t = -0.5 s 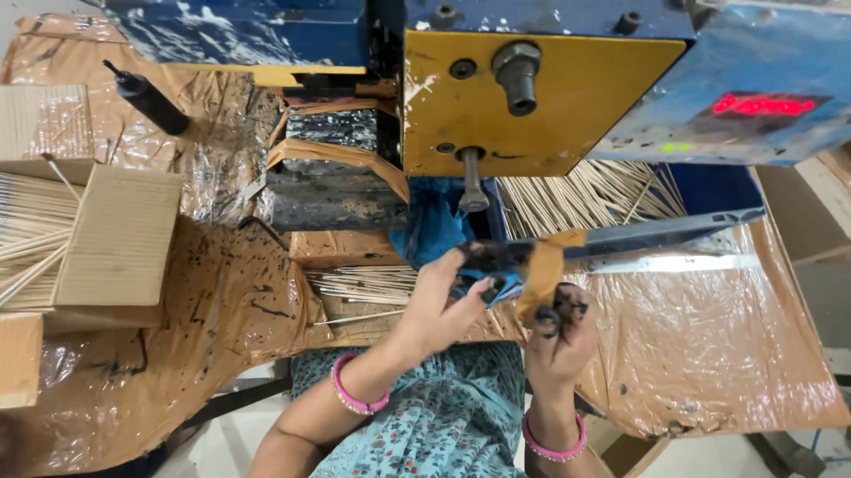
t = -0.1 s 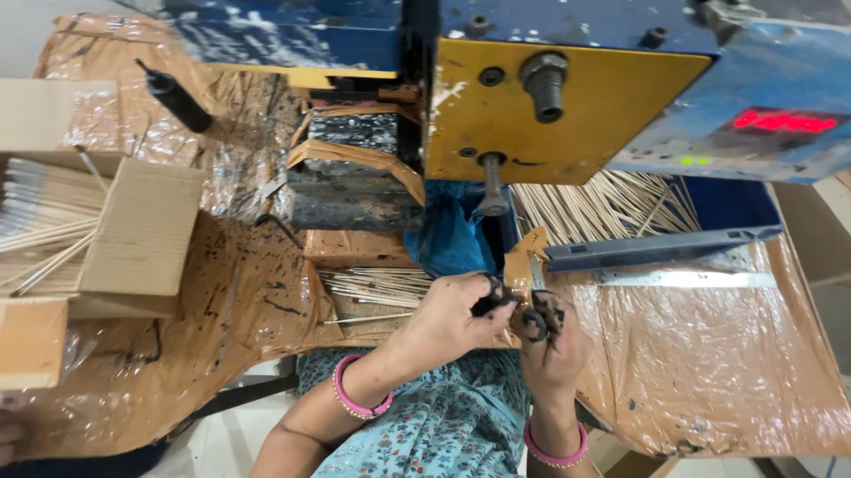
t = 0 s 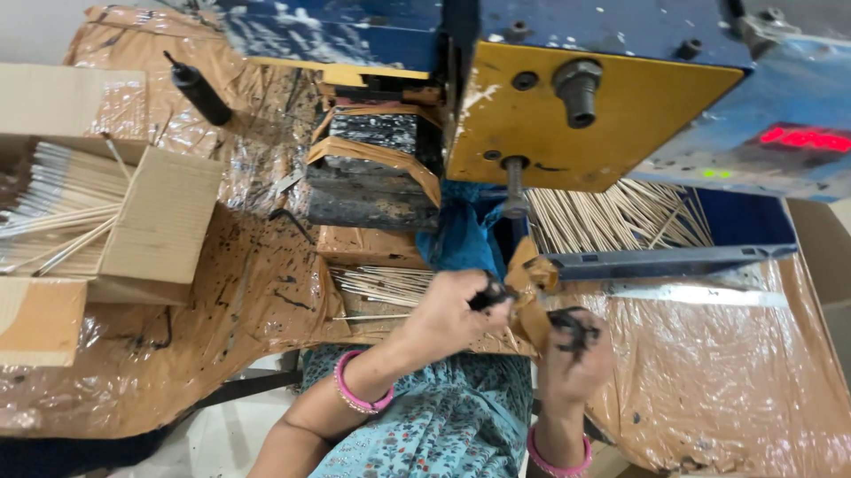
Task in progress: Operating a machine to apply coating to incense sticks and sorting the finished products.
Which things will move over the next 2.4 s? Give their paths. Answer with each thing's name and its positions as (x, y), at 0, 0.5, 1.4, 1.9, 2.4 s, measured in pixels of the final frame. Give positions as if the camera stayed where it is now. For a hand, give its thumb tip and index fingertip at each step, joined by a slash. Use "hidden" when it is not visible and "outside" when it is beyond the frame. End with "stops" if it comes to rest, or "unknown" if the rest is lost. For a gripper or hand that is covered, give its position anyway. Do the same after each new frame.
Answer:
roll of brown packing tape: (535, 313) (561, 302) (507, 334) (585, 326) (598, 340)
left hand: (511, 313)/(497, 307) (388, 237)/(401, 242) (452, 251)/(461, 253) (486, 305)/(496, 293) (497, 326)/(498, 326)
right hand: (565, 322)/(573, 313) (637, 308)/(610, 290) (523, 379)/(535, 331) (627, 366)/(636, 311) (649, 384)/(654, 334)

